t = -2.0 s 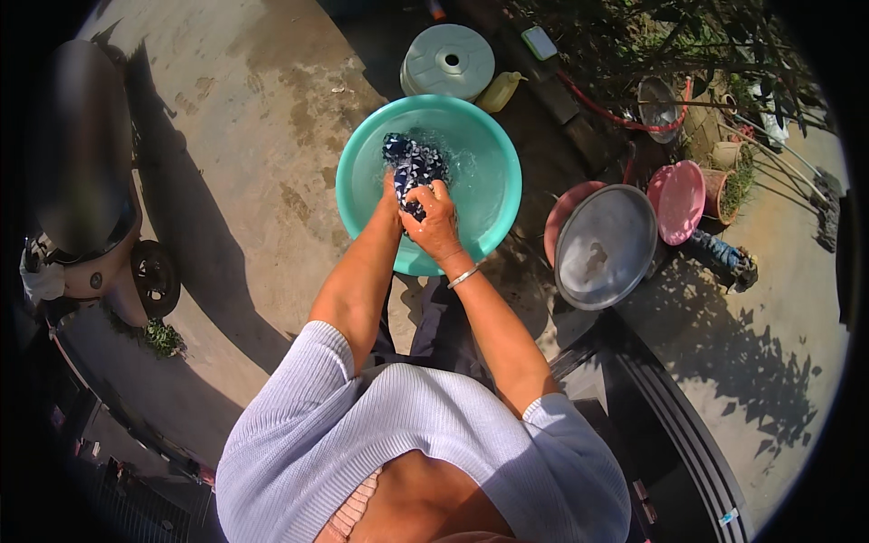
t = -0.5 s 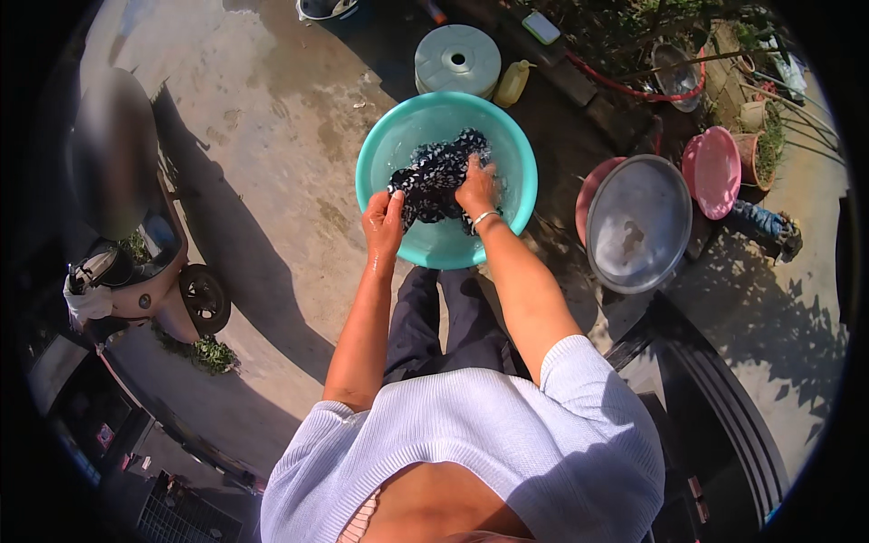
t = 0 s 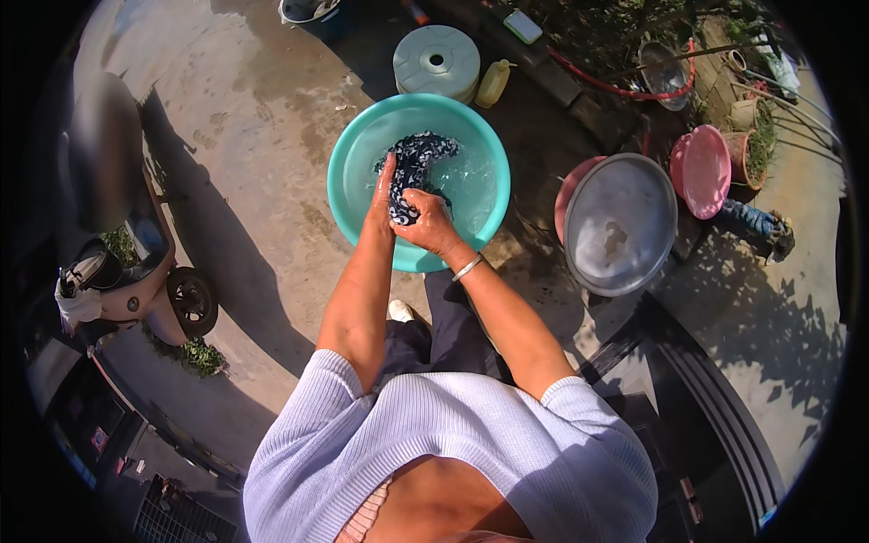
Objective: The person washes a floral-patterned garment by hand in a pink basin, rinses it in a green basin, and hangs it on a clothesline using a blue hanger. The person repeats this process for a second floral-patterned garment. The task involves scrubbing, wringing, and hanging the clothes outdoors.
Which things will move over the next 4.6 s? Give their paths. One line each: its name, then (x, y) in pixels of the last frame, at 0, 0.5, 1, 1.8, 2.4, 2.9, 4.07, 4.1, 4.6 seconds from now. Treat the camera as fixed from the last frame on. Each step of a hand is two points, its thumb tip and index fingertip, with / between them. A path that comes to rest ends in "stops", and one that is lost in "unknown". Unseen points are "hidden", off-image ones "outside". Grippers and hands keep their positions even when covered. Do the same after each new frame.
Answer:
navy and white floral garment: (414, 170) (408, 182) (405, 189) (418, 198) (420, 188) (418, 198) outside outside (371, 152)
left hand: (394, 156)/(415, 158) (389, 165)/(392, 172) (423, 245)/(418, 233) (362, 190)/(366, 189) (402, 198)/(390, 193) (362, 198)/(357, 188) unknown
right hand: (390, 222)/(412, 212) (430, 185)/(438, 184) (412, 163)/(432, 146) (488, 200)/(485, 187) (444, 211)/(446, 198) (449, 216)/(466, 202) unknown

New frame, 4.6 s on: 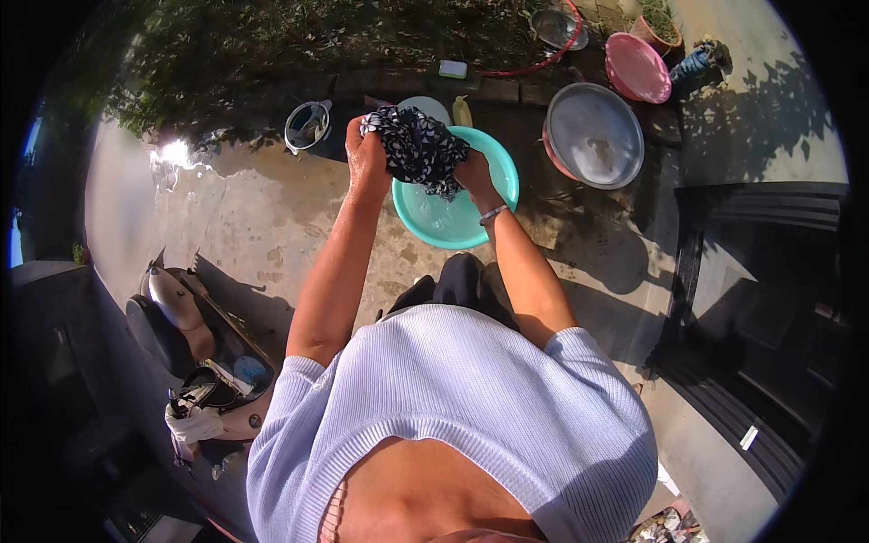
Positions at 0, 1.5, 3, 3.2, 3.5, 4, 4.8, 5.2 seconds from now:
navy and white floral garment: (418, 147) (462, 194) (473, 187) (470, 174) (458, 177) (294, 144) (130, 158) (119, 158)
left hand: (378, 122)/(382, 115) (444, 178)/(469, 179) (486, 167)/(478, 157) (414, 187)/(400, 152) (271, 245)/(264, 237) (172, 279)/(170, 279) (112, 264)/(110, 266) (95, 233)/(94, 235)
right hand: (442, 157)/(447, 144) (488, 167)/(455, 168) (492, 159)/(468, 161) (497, 154)/(472, 151) (473, 157)/(468, 155) (287, 121)/(303, 123) (124, 146)/(129, 145) (115, 148)/(118, 149)

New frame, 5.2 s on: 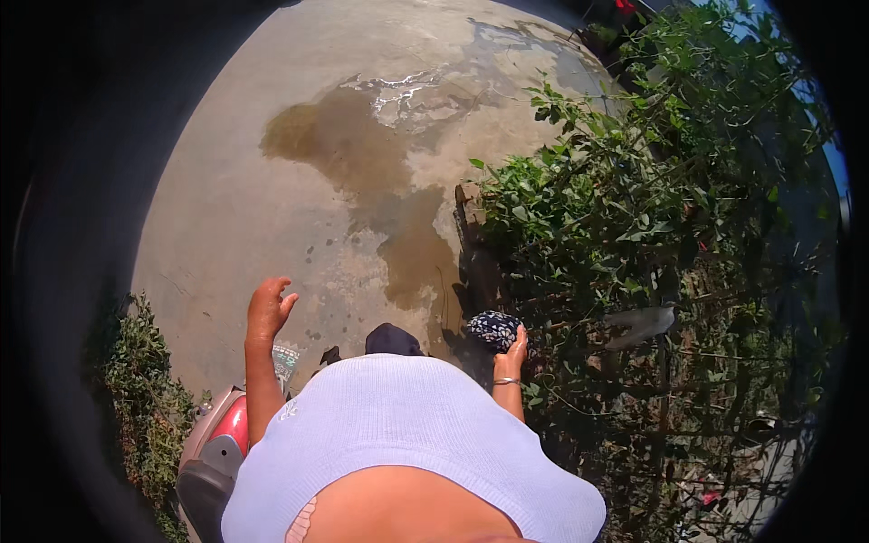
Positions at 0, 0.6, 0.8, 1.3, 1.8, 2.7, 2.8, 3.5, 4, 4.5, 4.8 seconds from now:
navy and white floral garment: (493, 330) (424, 67) (465, 51) (533, 30) (588, 20) (626, 42) (627, 46) (637, 45) (640, 53) (644, 65) (643, 65)
left hand: (298, 302)/(290, 287) (412, 61)/(427, 73) (455, 41)/(466, 48) (510, 30)/(518, 27) (584, 25)/(585, 24) (622, 35)/(623, 33) (622, 37)/(623, 35) (645, 41)/(648, 42) (634, 44)/(639, 45) (632, 67)/(634, 69) (641, 54)/(643, 53)
right hand: (521, 322)/(513, 322) (437, 62)/(438, 57) (483, 56)/(486, 58) (554, 27)/(556, 24) (596, 17)/(596, 14) (654, 45)/(652, 46) (659, 53)/(656, 53) (640, 52)/(642, 56) (655, 60)/(656, 59) (661, 60)/(662, 60) (668, 83)/(670, 83)

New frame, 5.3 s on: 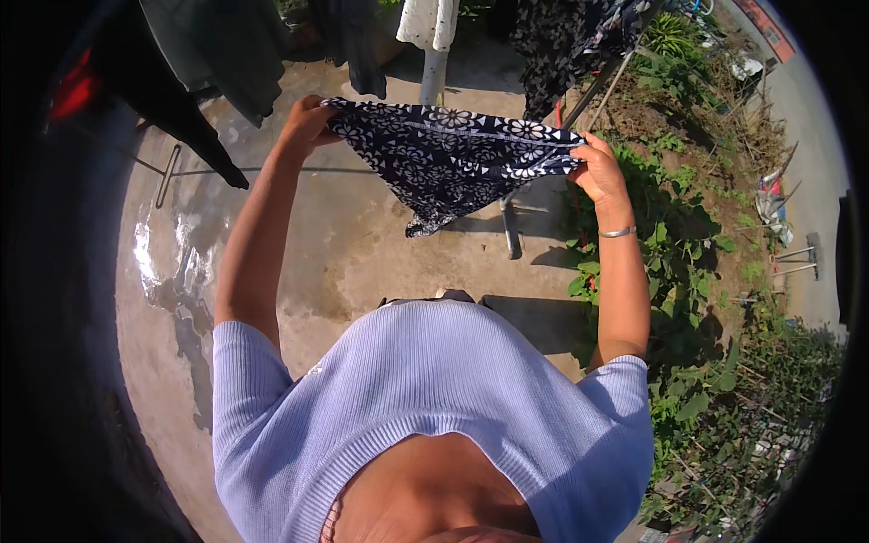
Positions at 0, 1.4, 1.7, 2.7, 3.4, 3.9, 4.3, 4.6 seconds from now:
navy and white floral garment: (448, 155) (488, 179) (489, 172) (394, 183) (352, 155) (363, 141) (410, 163) (427, 181)
blue clothes hanger: outside outside outside outside outside (673, 161) (488, 188) (492, 181)
left hand: (334, 108)/(337, 108) (363, 166)/(362, 162) (344, 113)/(341, 100) (356, 119)/(366, 116) (312, 76)/(315, 76) (344, 71)/(349, 73) (424, 103)/(420, 94) (450, 142)/(445, 126)
right hand: (571, 147)/(570, 138) (617, 122)/(617, 111) (650, 154)/(651, 148) outside unknown

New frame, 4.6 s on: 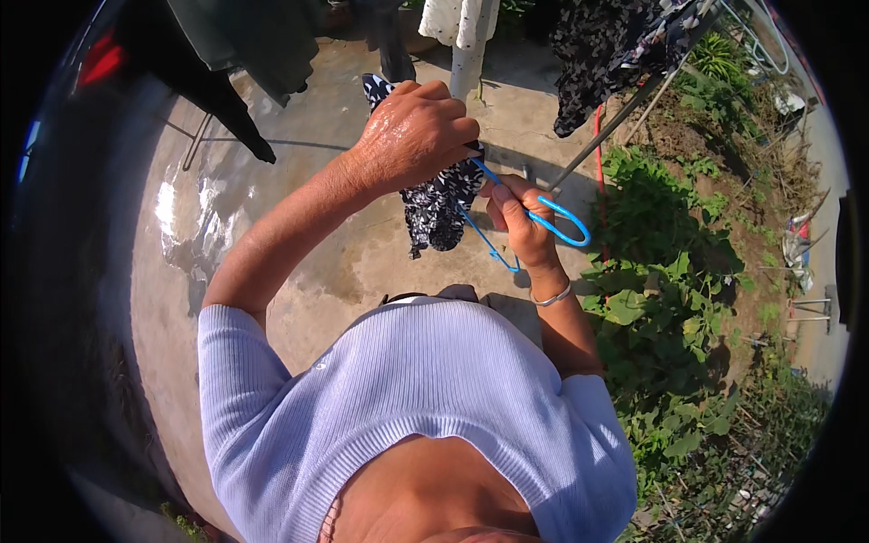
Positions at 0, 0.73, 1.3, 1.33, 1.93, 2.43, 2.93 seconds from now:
navy and white floral garment: (434, 190) (392, 148) (375, 197) (376, 199) (380, 200) (364, 176) (387, 179)
blue clothes hanger: (496, 204) (537, 91) (353, 141) (354, 145) (355, 157) (329, 138) (372, 121)
left hand: (464, 150)/(459, 133) (436, 26)/(404, 21) (269, 159)/(258, 169) (270, 162)/(261, 172) (283, 182)/(274, 191) (264, 171)/(263, 190) (291, 136)/(277, 147)
right hand: (496, 189)/(483, 196) (456, 180)/(453, 169) (512, 151)/(504, 136) (512, 148)/(503, 133) (524, 143)/(514, 125) (470, 229)/(452, 205) (478, 107)/(481, 97)

